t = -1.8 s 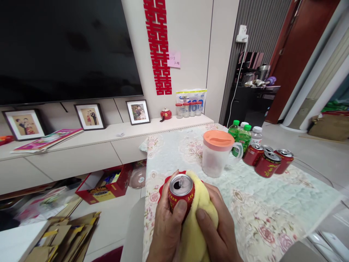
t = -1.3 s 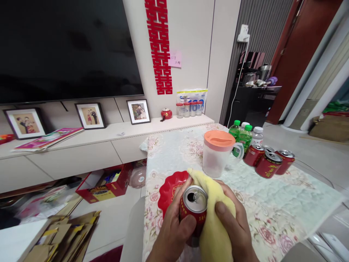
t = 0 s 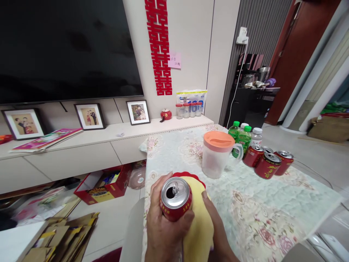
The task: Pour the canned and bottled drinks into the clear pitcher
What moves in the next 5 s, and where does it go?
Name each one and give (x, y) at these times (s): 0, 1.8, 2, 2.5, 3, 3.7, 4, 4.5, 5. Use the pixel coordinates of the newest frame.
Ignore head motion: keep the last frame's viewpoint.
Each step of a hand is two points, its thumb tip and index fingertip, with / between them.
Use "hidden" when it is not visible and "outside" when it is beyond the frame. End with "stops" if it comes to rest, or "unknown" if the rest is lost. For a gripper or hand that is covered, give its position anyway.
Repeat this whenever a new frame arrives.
red drink can: (176, 200) (197, 206) (196, 202) (183, 193) (193, 202) (177, 193) (181, 194) (190, 200) (177, 193)
yellow cloth: (198, 221) (221, 215) (216, 213) (203, 215) (215, 215) (195, 217) (200, 215) (213, 214) (196, 213)
left hand: (190, 202)/(169, 176) (210, 220)/(195, 183) (199, 211)/(187, 182) (193, 201)/(175, 177) (198, 210)/(190, 183) (189, 196)/(173, 179) (193, 197)/(176, 181) (196, 206)/(185, 178) (189, 197)/(172, 177)
right hand: (205, 192)/(184, 187) (222, 195)/(212, 178) (216, 189)/(207, 177) (210, 211)/(204, 182) (215, 203)/(208, 182) (199, 208)/(195, 181) (201, 220)/(201, 186) (211, 195)/(202, 180) (195, 226)/(197, 191)

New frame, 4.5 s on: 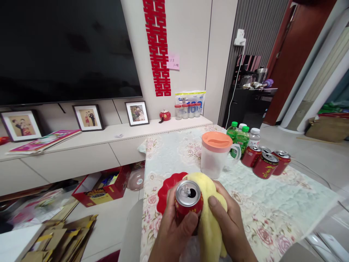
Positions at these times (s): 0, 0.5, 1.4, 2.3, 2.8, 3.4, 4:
red drink can: (188, 201) (174, 193) (182, 209) (170, 195) (167, 195) (173, 189) (219, 214)
yellow cloth: (210, 215) (194, 214) (206, 218) hidden hidden (220, 210) (232, 203)
left hand: (193, 207)/(183, 179) (186, 198)/(170, 178) (195, 219)/(174, 187) (179, 204)/(162, 178) (171, 200)/(157, 177) (175, 185)/(163, 174) (240, 243)/(208, 195)
right hand: (208, 195)/(199, 180) (193, 226)/(195, 192) (205, 186)/(193, 182) unknown

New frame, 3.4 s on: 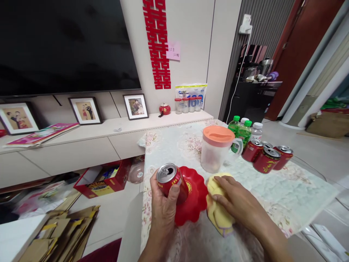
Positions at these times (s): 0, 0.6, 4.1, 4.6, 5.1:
red drink can: (172, 183) (219, 208) (287, 168) stops
yellow cloth: (219, 203) (231, 198) stops
left hand: (175, 179)/(162, 168) (240, 236)/(209, 189) unknown
right hand: (217, 193)/(214, 182) (223, 227)/(218, 179) (282, 173)/(295, 159) (281, 177)/(303, 167) (293, 182)/(301, 177)

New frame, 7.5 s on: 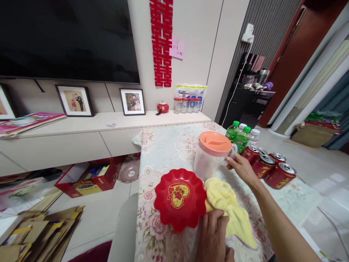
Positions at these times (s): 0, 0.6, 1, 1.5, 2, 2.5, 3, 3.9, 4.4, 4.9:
left hand: outside/(229, 223) (220, 239)/(227, 222) (209, 244)/(212, 205) (189, 210)/(183, 188) (185, 206)/(186, 184) (185, 206)/(186, 183) (185, 207)/(185, 181) (192, 228)/(195, 231) (186, 204)/(185, 180) (218, 167)/(190, 132)
right hand: (224, 158)/(224, 155) (237, 195)/(233, 192) (250, 201)/(245, 195) (248, 225)/(288, 202) (238, 216)/(270, 203) (235, 216)/(261, 202) (233, 217)/(258, 200) (219, 227)/(213, 219) (227, 224)/(223, 202) (224, 139)/(217, 140)

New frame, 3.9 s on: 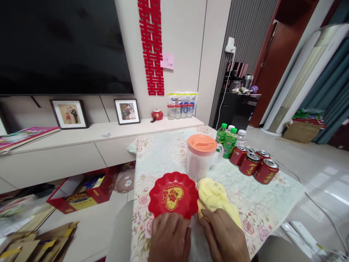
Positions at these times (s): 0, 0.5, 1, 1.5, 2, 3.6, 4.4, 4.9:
clear plastic pitcher: (200, 161) (200, 161) (200, 159) (199, 162) (200, 162) (203, 153) (202, 157) (202, 157)
orange pitcher lid: (202, 143) (202, 143) (202, 144) (203, 145) (203, 145) (209, 124) (194, 214) (134, 182)
left hand: (184, 226)/(187, 228) (178, 203)/(176, 182) (206, 166)/(181, 136) (212, 155)/(183, 131) (210, 160)/(185, 135) (209, 159)/(188, 138) (198, 243)/(180, 180) (146, 191)/(115, 162)
right hand: (207, 221)/(201, 215) (219, 221)/(215, 201) (209, 140)/(204, 142) (203, 144)/(194, 144) (203, 144)/(194, 144) (205, 123)/(201, 119) (192, 189)/(186, 185) (204, 199)/(200, 194)

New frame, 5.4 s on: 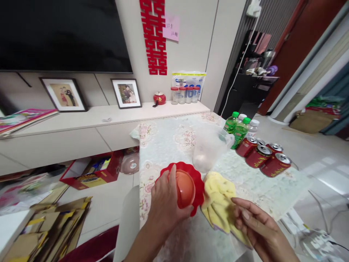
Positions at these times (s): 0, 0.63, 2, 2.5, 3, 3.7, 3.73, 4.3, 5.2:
red drink can: (275, 165) (275, 165) hidden (276, 167) (275, 166) (276, 179) (274, 180) (252, 193) (257, 147)
left hand: (184, 204)/(173, 168) (182, 201)/(174, 171) (184, 200)/(185, 185) (202, 210)/(205, 195) (201, 213)/(204, 197) (212, 185)/(215, 175) (215, 186)/(219, 176) (252, 215)/(242, 165) (200, 155)/(209, 144)
right hand: (240, 208)/(233, 200) (265, 187)/(262, 183) unknown

